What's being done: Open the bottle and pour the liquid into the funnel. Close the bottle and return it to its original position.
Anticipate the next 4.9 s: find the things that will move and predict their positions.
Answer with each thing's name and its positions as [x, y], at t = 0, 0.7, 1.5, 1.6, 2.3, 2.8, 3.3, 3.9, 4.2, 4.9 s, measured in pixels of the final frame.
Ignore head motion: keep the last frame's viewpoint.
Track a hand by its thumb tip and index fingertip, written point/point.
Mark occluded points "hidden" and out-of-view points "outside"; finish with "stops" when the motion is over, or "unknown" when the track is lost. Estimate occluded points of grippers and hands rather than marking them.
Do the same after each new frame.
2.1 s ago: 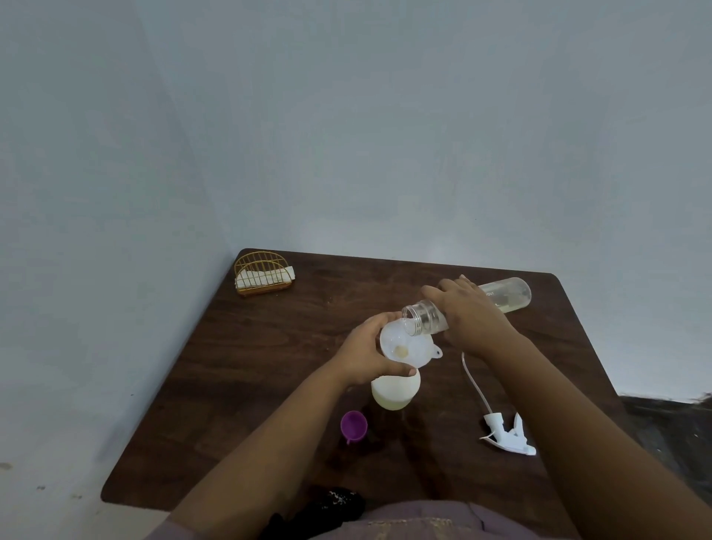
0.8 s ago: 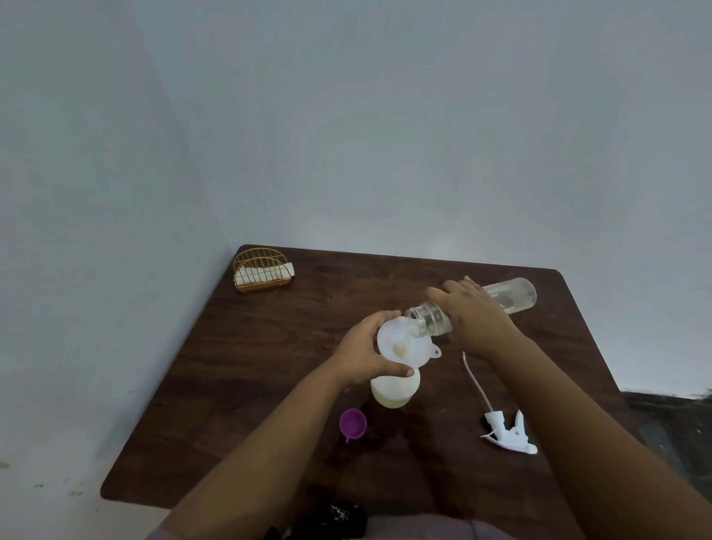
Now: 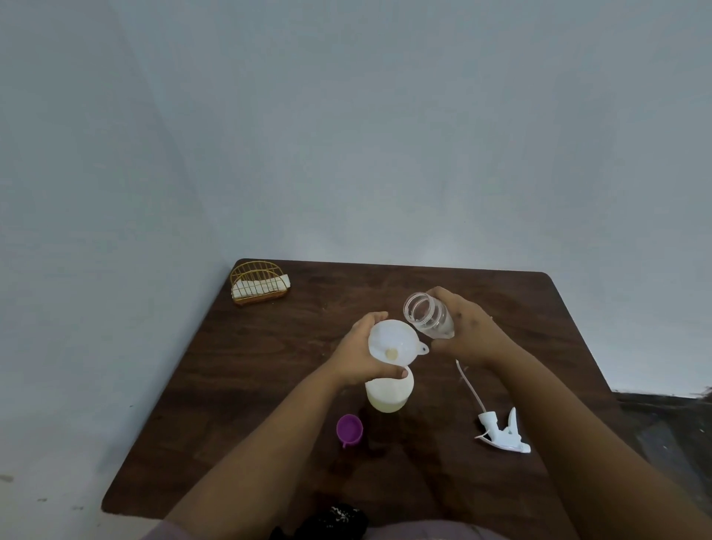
clear cylindrical bottle: [436, 320] [455, 358] [385, 406] [347, 415] [272, 402] [278, 397] [270, 404] [268, 419] [264, 434] [266, 416]
purple bottle cap: [349, 429] [349, 429] [349, 429] [349, 429] [345, 425] [347, 428] [327, 352] [275, 369] [274, 371] [274, 376]
left hand: [407, 371]/[387, 316] [394, 380]/[365, 324] [312, 416]/[305, 366] [304, 442]/[298, 378] [288, 415]/[279, 383] [291, 414]/[283, 378] [291, 414]/[280, 361] [279, 401]/[289, 362] [271, 388]/[282, 373] [279, 400]/[287, 366]
right hand: [421, 340]/[421, 307] [439, 358]/[451, 324] [363, 407]/[387, 356] [323, 414]/[346, 367] [323, 428]/[334, 396] [329, 438]/[336, 406] [293, 354]/[318, 354] [244, 374]/[257, 350] [243, 368]/[259, 351] [255, 393]/[246, 364]

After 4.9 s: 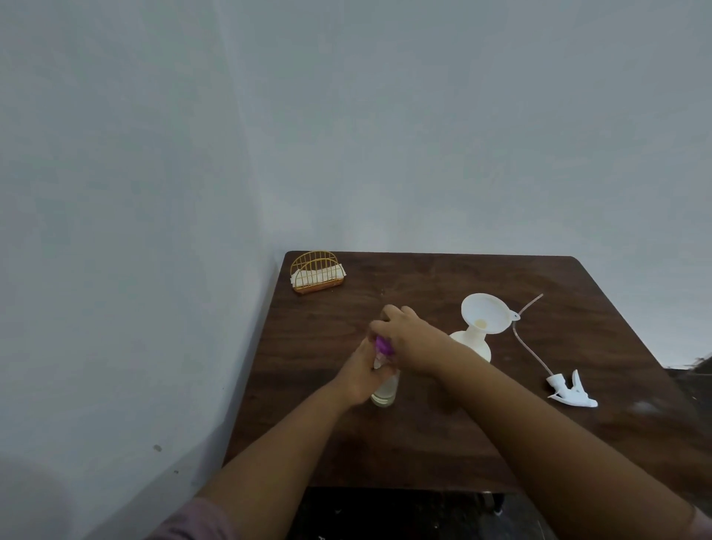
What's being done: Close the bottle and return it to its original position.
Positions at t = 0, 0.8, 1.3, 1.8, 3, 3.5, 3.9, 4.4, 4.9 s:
right hand: [382, 356]/[367, 332] [360, 339]/[406, 352] [373, 345]/[372, 328] [379, 358]/[366, 326] [386, 358]/[374, 329] [372, 355]/[400, 351] [364, 333]/[392, 356] [370, 337]/[392, 337] [364, 336]/[383, 334]

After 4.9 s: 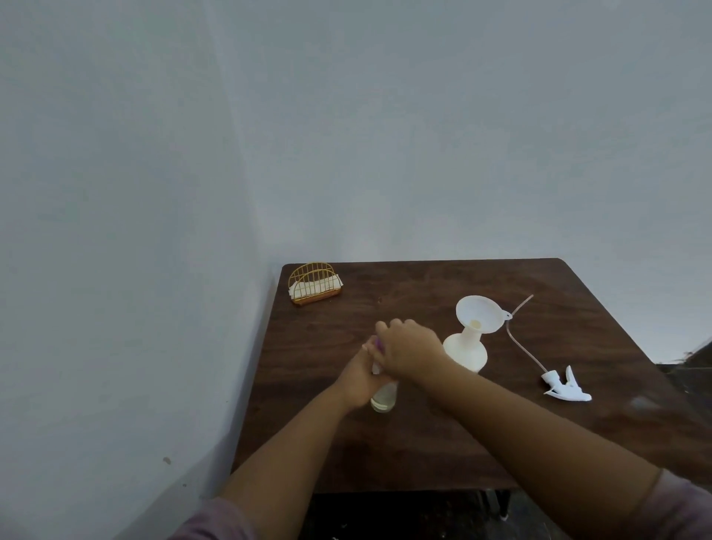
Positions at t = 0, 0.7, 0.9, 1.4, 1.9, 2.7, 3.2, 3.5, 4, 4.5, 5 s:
clear cylindrical bottle: [384, 387] [384, 396] [384, 398] [385, 398] [386, 402] [388, 350] [381, 252] [373, 252] stops
purple bottle cap: [378, 343] [378, 352] hidden hidden hidden [384, 311] [379, 218] [375, 222] stops
left hand: [398, 372]/[396, 344] [396, 374]/[391, 361] [395, 367]/[389, 361] [398, 382]/[394, 362] [396, 368]/[387, 344] [399, 347]/[388, 311] [391, 240]/[377, 223] [382, 241]/[372, 226] [377, 247]/[365, 230] [379, 243]/[360, 215] [375, 233]/[356, 205]
right hand: [365, 340]/[383, 337] [370, 345]/[383, 343] [370, 339]/[384, 341] [369, 338]/[386, 339] [373, 337]/[386, 339] [384, 333]/[375, 301] [378, 231]/[377, 204] [375, 235]/[376, 214] [373, 239]/[370, 210] [374, 239]/[371, 204] [381, 231]/[381, 200]

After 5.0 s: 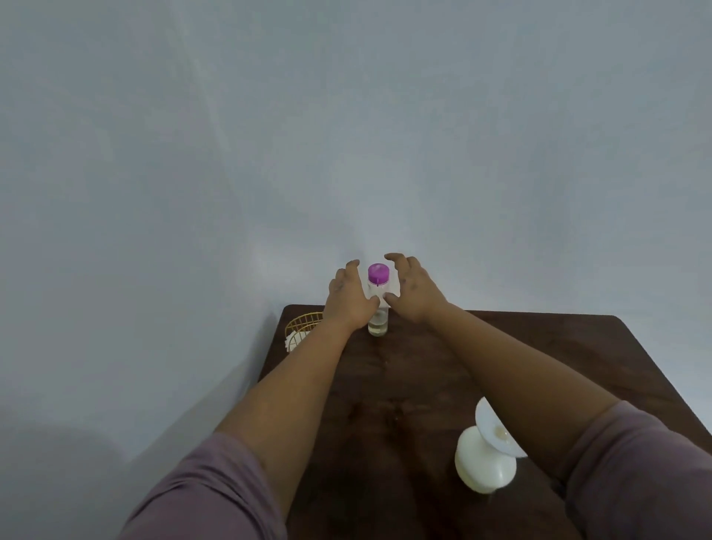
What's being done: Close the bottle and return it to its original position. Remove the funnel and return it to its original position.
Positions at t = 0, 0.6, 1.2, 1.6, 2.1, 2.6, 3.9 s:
white plastic funnel: [497, 431] [497, 431] [493, 427] [500, 413] [512, 404] [514, 400] [529, 391]
left hand: [378, 298]/[357, 260] [432, 456]/[425, 411] [510, 465]/[477, 419] [506, 448]/[503, 430] [512, 453]/[494, 426] [519, 457]/[499, 426] [523, 466]/[505, 435]
right hand: [386, 296]/[388, 257] [502, 429]/[551, 384] [476, 473]/[478, 376] [495, 446]/[487, 383] [499, 429]/[497, 374] [510, 424]/[501, 372] [523, 419]/[519, 363]

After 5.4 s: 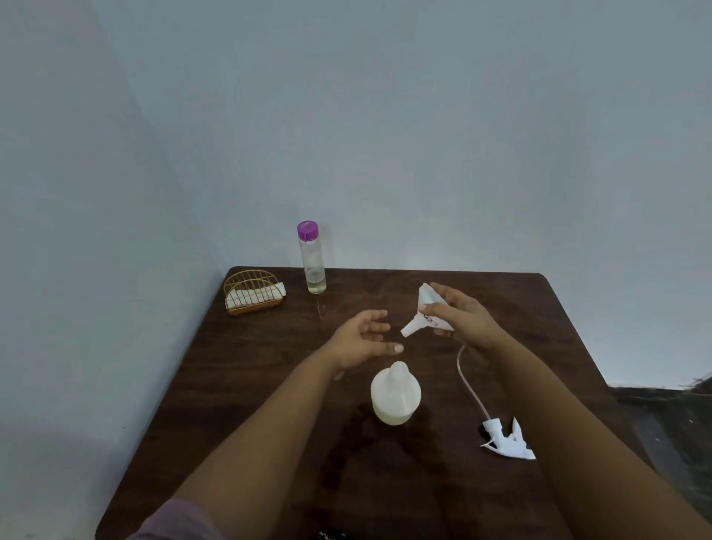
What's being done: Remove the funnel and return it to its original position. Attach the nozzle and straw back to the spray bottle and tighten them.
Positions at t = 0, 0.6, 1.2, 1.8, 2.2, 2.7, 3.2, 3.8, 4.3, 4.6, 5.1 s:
white plastic funnel: [429, 312] [378, 260] [380, 267] [363, 284] stops
white spray nozzle with straw: [506, 443] [506, 443] [506, 443] [506, 443] [506, 443] [506, 443] [506, 443] [506, 443] [506, 443] [506, 443] [489, 433]
left hand: [402, 352]/[388, 315] [369, 258]/[368, 260] [358, 267]/[351, 263] [344, 285]/[336, 280] [351, 287]/[340, 280] [350, 286]/[338, 278] [348, 283]/[339, 271] [361, 323]/[349, 308] [385, 390]/[367, 372] [389, 413]/[365, 392] [396, 408]/[370, 383]
right hand: [419, 306]/[426, 285] [380, 269]/[396, 253] [385, 249]/[395, 263] [363, 274]/[367, 271] [360, 273]/[365, 270] [361, 275]/[366, 266] [362, 276]/[373, 256] [403, 307]/[415, 292] [478, 438]/[511, 401] [474, 468]/[487, 404] [475, 444]/[470, 431]

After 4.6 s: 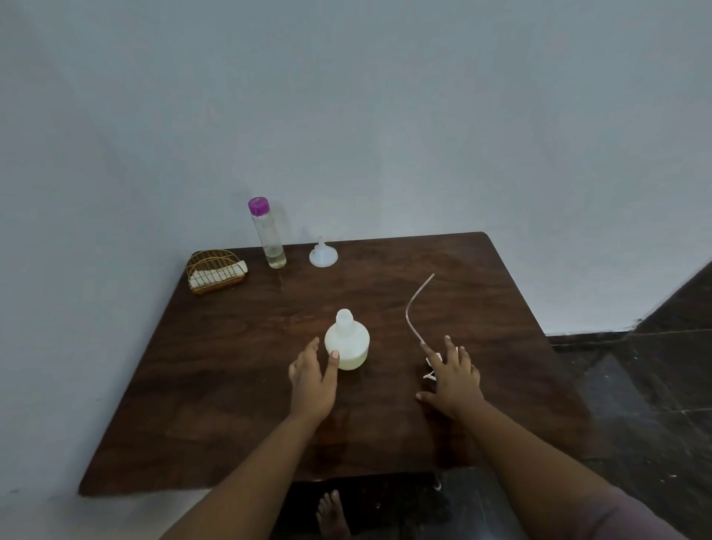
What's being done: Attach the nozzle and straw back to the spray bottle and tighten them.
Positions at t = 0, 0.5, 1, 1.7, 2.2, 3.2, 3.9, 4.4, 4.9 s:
white spray nozzle with straw: [432, 370] [427, 364] [412, 370] [375, 403] [387, 399] [413, 381] [428, 383] [418, 374] [329, 296]
left hand: [333, 351]/[315, 338] [338, 345]/[317, 329] [333, 340]/[312, 324] [343, 316]/[335, 294] [355, 322]/[339, 296] [355, 327]/[342, 304] [348, 322]/[342, 307] [351, 334]/[341, 315] [350, 333]/[342, 318]
right hand: [415, 394]/[425, 340] [415, 374]/[412, 366] [400, 358]/[402, 361] [395, 374]/[384, 362] [405, 363]/[392, 354] [427, 337]/[403, 336] [440, 332]/[418, 337] [400, 366]/[402, 332] [334, 300]/[333, 293]

